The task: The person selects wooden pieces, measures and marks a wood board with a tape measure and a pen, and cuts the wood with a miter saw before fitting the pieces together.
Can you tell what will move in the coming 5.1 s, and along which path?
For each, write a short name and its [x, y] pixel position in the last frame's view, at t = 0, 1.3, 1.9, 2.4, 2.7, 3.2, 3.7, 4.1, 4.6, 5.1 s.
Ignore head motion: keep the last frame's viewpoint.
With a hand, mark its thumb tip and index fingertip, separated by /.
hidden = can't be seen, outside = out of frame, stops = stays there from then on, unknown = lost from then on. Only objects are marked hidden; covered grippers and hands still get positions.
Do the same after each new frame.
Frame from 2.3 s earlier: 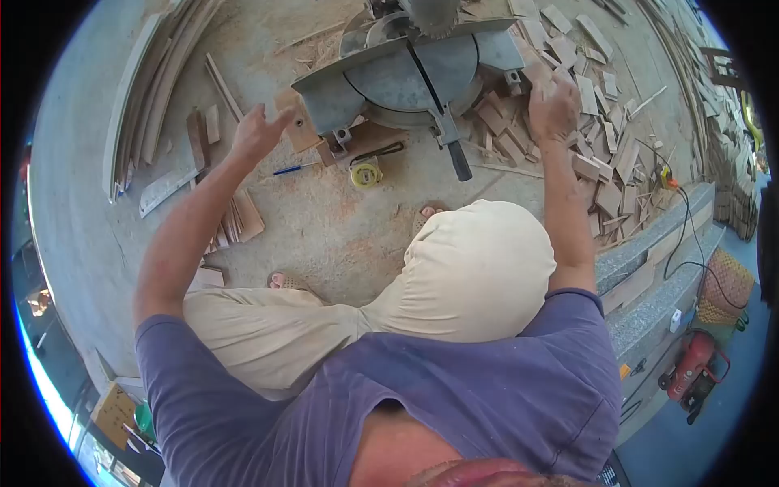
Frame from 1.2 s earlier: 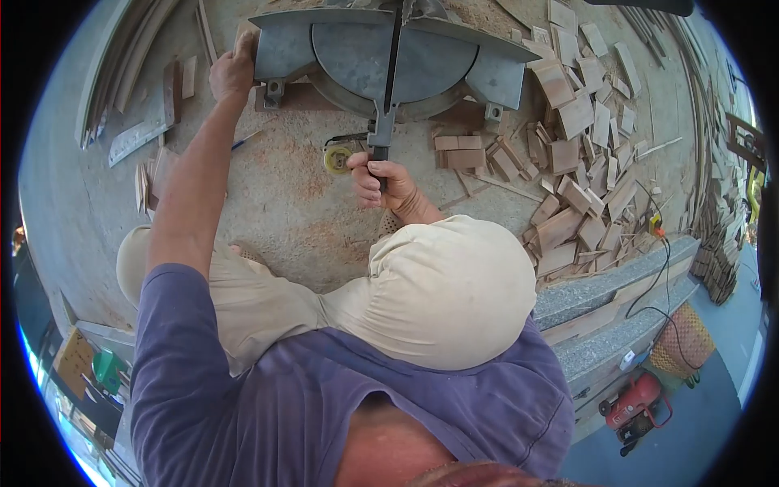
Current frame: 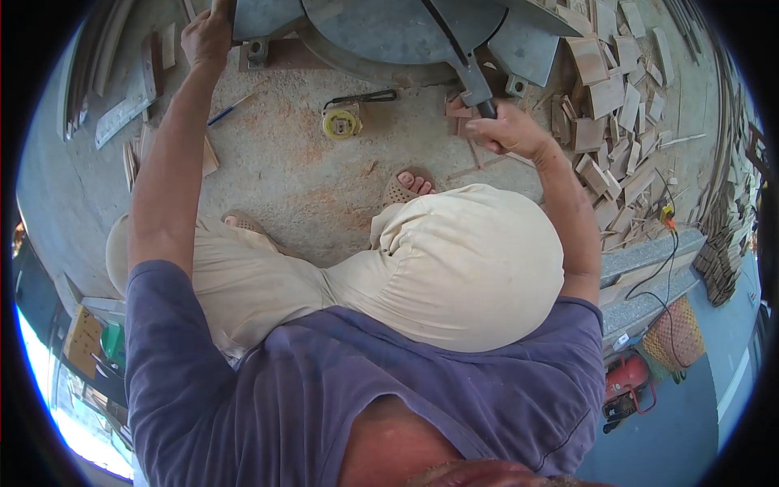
miter saw: [408, 24] outside outside outside stops
long wooden plank: [623, 287] [623, 287] [623, 287] [623, 287] [577, 335] [606, 319] [549, 321] [537, 317] [546, 310] [546, 305]
left hand: outside/[227, 12] outside/[232, 10] outside/[229, 14] [204, 56]/[177, 86] [214, 77]/[198, 85] [211, 87]/[201, 90] [217, 85]/[204, 88] [209, 82]/[197, 85] [220, 167]/[193, 165] [327, 141]/[305, 117]
right hand: [476, 123]/[461, 106] [478, 117]/[495, 112] [475, 123]/[486, 117] [542, 280]/[557, 287] [532, 307]/[529, 318] [560, 301]/[555, 298] [522, 321]/[512, 313] [522, 320]/[529, 332] [523, 305]/[531, 322] [524, 307]/[530, 323]

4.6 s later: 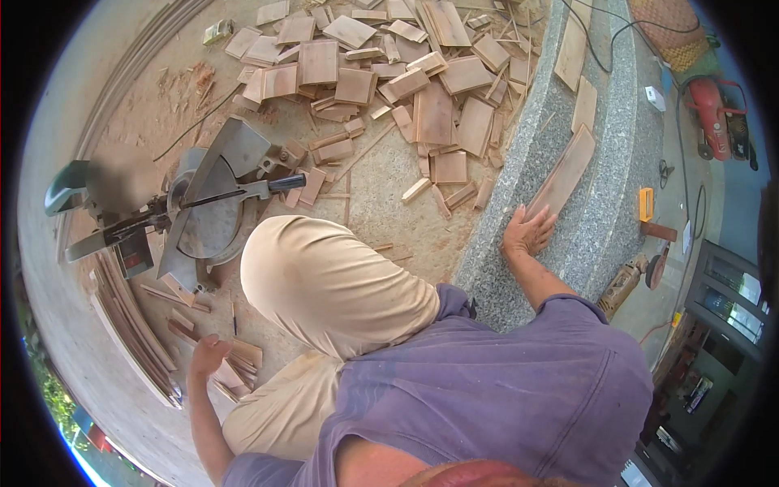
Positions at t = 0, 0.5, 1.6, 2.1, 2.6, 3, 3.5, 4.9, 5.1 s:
short grooved wooden offcut: [444, 22] [444, 22] [441, 23] [454, 28] [386, 77] [444, 95] [470, 59] stops
left hand: [227, 343]/[218, 351] [232, 294]/[220, 295] [203, 324]/[197, 332] [215, 299]/[204, 305] [226, 253]/[211, 251] [223, 281]/[208, 275] [216, 337]/[207, 340] [218, 289]/[204, 290] [218, 292]/[203, 292]
right hand: [521, 208]/[550, 207] [521, 208]/[549, 209] [441, 33]/[460, 29] [462, 41]/[461, 46] [425, 120]/[431, 99] [466, 115]/[462, 116] [421, 162]/[455, 138] [462, 149]/[487, 142] [452, 139]/[477, 132]

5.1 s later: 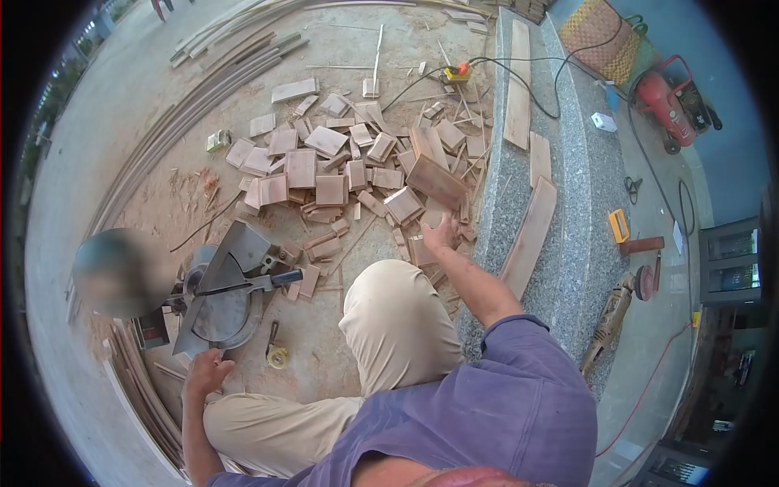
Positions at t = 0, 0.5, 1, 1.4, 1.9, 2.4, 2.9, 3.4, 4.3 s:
short brown board with a dark knot: hidden hidden hidden hidden [466, 17] [466, 17] [466, 17] [466, 17] outside
left hand: [230, 366]/[217, 365] [237, 368]/[225, 367] [258, 394]/[245, 387] outside/[194, 469] unknown
right hand: [424, 224]/[446, 213] [480, 269]/[499, 244] [444, 312]/[456, 289] [420, 304]/[437, 307] [522, 422]/[523, 409] outside outside outside/[473, 1] outside

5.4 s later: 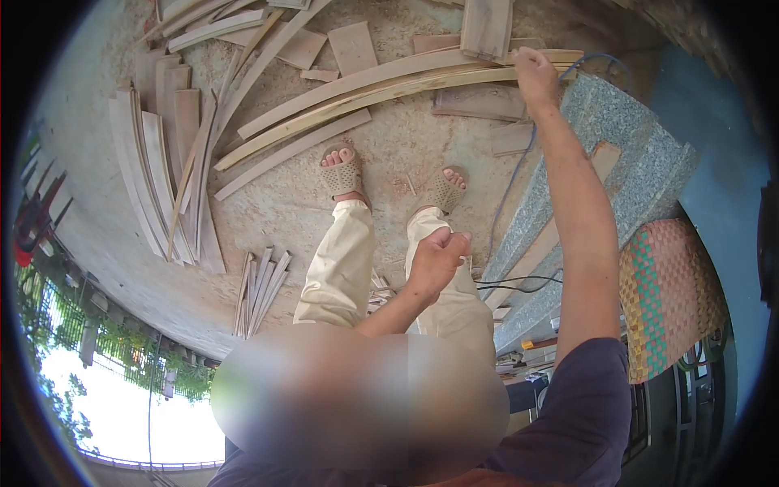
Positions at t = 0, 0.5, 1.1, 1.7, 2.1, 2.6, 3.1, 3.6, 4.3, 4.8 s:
medium pinkish wooden plank: [292, 43] [292, 43] [278, 45] [296, 54] [360, 39] [376, 40] stops
short plain grooved board: hidden hidden hidden hidden hidden hidden [204, 4] [228, 23] [339, 76] [351, 182]
left hand: [464, 235]/[465, 242] [463, 240]/[464, 249] [450, 251]/[451, 240] [464, 244]/[466, 248] [458, 244]/[461, 249] [388, 256]/[393, 219] [322, 232]/[343, 203] [400, 236]/[418, 226] [426, 224]/[437, 234] [374, 201]/[374, 191]
right hand: [509, 49]/[520, 44] [406, 84]/[398, 77] [293, 65]/[294, 39] [328, 64]/[337, 61] [409, 40]/[415, 27] [232, 2]/outside [207, 5]/[218, 3] [246, 39]/[255, 35] [386, 104]/[382, 102] [413, 198]/[402, 195]

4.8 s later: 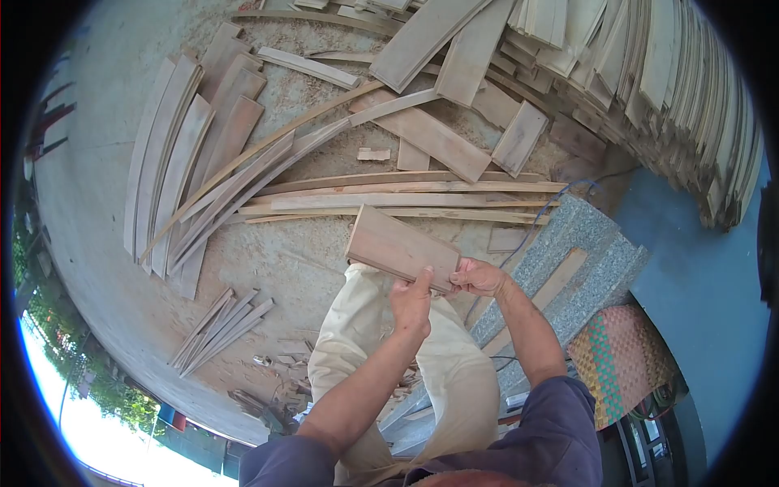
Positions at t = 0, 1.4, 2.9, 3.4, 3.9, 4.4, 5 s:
short brown board with a dark knot: hidden [607, 165] [590, 173] [671, 381] outside outside outside
short plain grooved board: [403, 250] [430, 331] [440, 335] [497, 369] outside outside outside
left hand: [428, 268]/[421, 262] [433, 350]/[427, 345] [448, 354]/[444, 349] [495, 397]/[483, 382] outside outside outside
right hand: [451, 273]/[437, 270] [466, 366]/[463, 364] [580, 184]/[575, 172] [659, 395]/[665, 382] outside outside outside

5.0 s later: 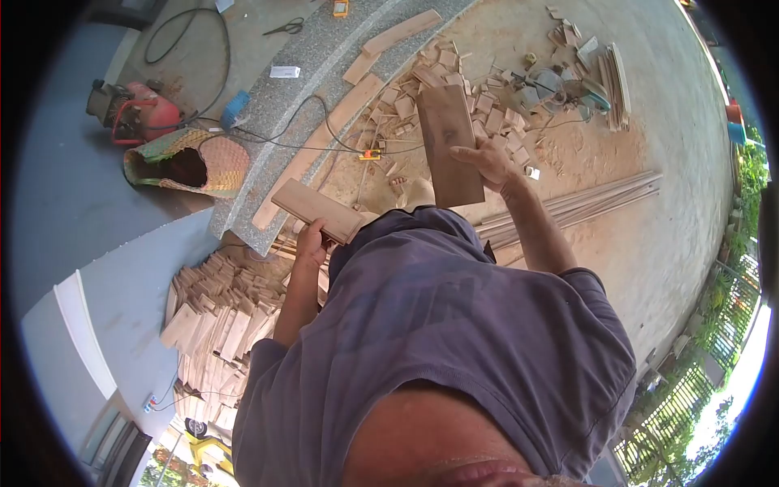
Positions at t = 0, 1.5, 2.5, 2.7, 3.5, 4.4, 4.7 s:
short brown board with a dark knot: [449, 145] [348, 204] [393, 148] [416, 154] [520, 130] [533, 103] [557, 31]
short plain grooved board: [318, 212] [279, 232] [286, 219] [291, 209] [325, 122] [386, 8] outside
left hand: [323, 216]/[327, 215] [283, 237]/[286, 236] [288, 226]/[293, 226] [293, 215]/[298, 216] [332, 126]/[332, 131] [392, 11]/[389, 16] outside
right hand: [454, 147]/[446, 143] [372, 220]/[362, 217] [395, 190]/[395, 189] [423, 180]/[422, 189] [523, 151]/[517, 159] [531, 110]/[527, 118] [557, 37]/[551, 41]

